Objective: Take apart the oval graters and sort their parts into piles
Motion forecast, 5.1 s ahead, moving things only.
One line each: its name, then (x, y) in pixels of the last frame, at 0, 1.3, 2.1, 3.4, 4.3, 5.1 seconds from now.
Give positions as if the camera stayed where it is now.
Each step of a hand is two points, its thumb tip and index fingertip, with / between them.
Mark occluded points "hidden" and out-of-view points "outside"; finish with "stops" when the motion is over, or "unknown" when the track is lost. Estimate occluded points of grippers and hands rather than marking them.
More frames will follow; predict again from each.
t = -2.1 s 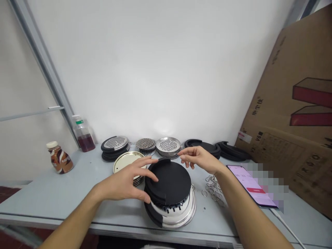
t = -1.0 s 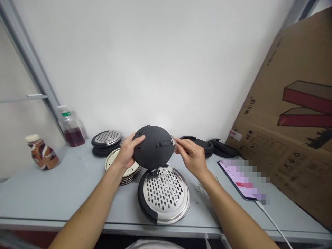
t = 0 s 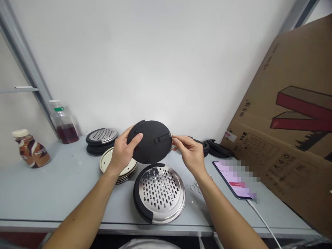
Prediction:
black plastic holder: (150, 142) (148, 119) (201, 139) (194, 140) stops
small metal hook clip: (173, 139) (240, 126) (214, 170) (157, 148) (156, 155) (158, 155)
small metal ring: (171, 138) (238, 127) hidden (155, 148) (154, 155) (156, 155)
left hand: (144, 133)/(144, 123) (152, 129)/(154, 112) (195, 144)/(199, 141) (159, 153)/(161, 139) (154, 155)/(152, 153) (156, 157)/(154, 156)
right hand: (175, 139)/(171, 136) (244, 125)/(240, 122) (215, 170)/(210, 170) (157, 145)/(155, 146) (160, 157)/(155, 155) (162, 156)/(157, 154)

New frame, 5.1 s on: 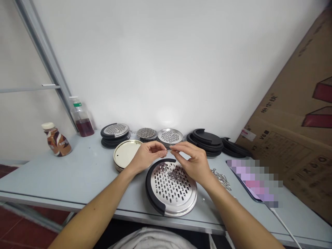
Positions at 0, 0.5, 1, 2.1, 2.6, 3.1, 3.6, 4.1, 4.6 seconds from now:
small metal hook clip: (170, 150) (169, 148) (170, 149) (209, 142) hidden hidden hidden hidden hidden
small metal ring: (168, 150) (167, 148) (169, 149) (192, 149) hidden hidden hidden hidden hidden
black plastic holder: (149, 188) (149, 188) (149, 188) (149, 188) (149, 188) (149, 188) (149, 188) (145, 183) (158, 159)
perforated steel grater lid: (173, 185) (173, 185) (173, 185) (173, 185) (173, 185) (173, 185) (173, 185) (167, 181) (177, 157)
left hand: (168, 153)/(166, 151) (168, 152)/(167, 148) (167, 153)/(170, 149) (191, 151)/(197, 151) (200, 159)/(210, 162) (104, 128)/(103, 128) (156, 170)/(154, 161) (153, 163)/(151, 168) (161, 151)/(156, 143)
right hand: (174, 152)/(169, 149) (173, 153)/(167, 146) (173, 152)/(167, 149) (212, 147)/(208, 146) (228, 176)/(224, 175) (184, 146)/(181, 148) (181, 164)/(178, 159) (179, 165)/(175, 159) (188, 154)/(185, 152)

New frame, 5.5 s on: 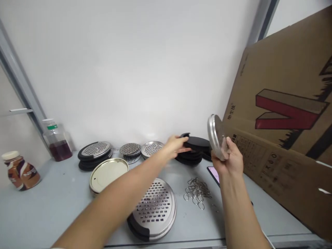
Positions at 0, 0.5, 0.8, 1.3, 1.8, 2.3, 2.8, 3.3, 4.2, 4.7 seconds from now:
black plastic holder: (196, 142) (190, 145) (187, 147) stops
perforated steel grater lid: (218, 137) (206, 139) (167, 143) (162, 156) (159, 161) (154, 158) (159, 152) (160, 150) (155, 151) (156, 149)
round metal base tray: (212, 137) (181, 141) (158, 143) (155, 157) (150, 161) (137, 149) (120, 145) (112, 175) (107, 177) (107, 177)
small spiked metal insert disc: hidden hidden hidden hidden hidden (153, 159) (157, 151) (158, 148) (150, 152) (139, 146)
right hand: (226, 137)/(227, 138) (216, 139)/(216, 140) (174, 136)/(172, 136) (166, 139)/(152, 142) (160, 141)/(152, 146) (165, 139)/(157, 142) (173, 142)/(164, 141) (172, 142)/(166, 140) (162, 148)/(159, 145) unknown

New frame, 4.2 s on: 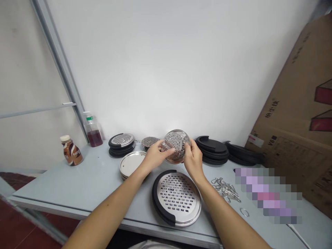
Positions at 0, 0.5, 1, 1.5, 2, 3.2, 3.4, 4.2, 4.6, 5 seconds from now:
small spiked metal insert disc: (174, 145) (163, 139) (151, 140) stops
black plastic holder: (155, 198) (155, 198) (155, 198) (155, 198) (155, 198) (176, 199) (161, 163) (244, 148) stops
perforated steel grater lid: (178, 196) (178, 196) (178, 196) (178, 196) (178, 196) (210, 184) (208, 177) (206, 181) (176, 148) (196, 151)
red metal tray with lilac perforated insert: hidden hidden hidden hidden hidden hidden hidden hidden (165, 148) (189, 149)
left hand: (175, 151)/(167, 142) (158, 133)/(159, 138) (147, 134)/(145, 133) (120, 136)/(114, 134) (115, 138)/(112, 142) (162, 227)/(158, 205) (157, 181)/(152, 172) (236, 131)/(233, 130) (161, 141)/(180, 142) (197, 167)/(194, 141)

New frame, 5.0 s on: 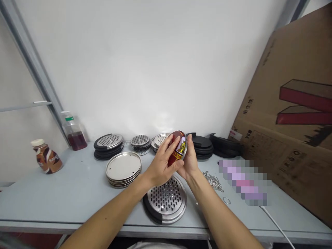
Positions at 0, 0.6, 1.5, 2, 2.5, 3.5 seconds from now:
perforated steel grater lid: (183, 148) (176, 151) (176, 147) (175, 142) (168, 140) (166, 138)
red metal tray with lilac perforated insert: (177, 147) (172, 147) (144, 142) (123, 145) (144, 151) (158, 160)
left hand: (184, 164)/(181, 139) (172, 158)/(174, 140) (131, 134)/(141, 132) (116, 143)/(115, 136) (139, 149)/(136, 139) (150, 155)/(150, 148)
right hand: (190, 134)/(175, 136) (178, 140)/(174, 134) (192, 136)/(175, 134) (186, 141)/(181, 140) (174, 143)/(174, 142) (168, 142)/(165, 148)

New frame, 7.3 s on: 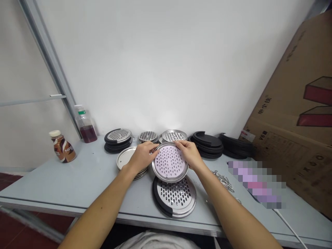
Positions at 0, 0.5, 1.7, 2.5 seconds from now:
red metal tray with lilac perforated insert: (170, 162) (169, 161) (171, 155) (168, 151)
left hand: (159, 150)/(161, 146) (158, 147)/(161, 143) (170, 162)/(172, 151) (166, 157)/(167, 154)
right hand: (175, 141)/(171, 143) (175, 141)/(171, 143) (180, 138)/(176, 138) (180, 138)/(176, 136)

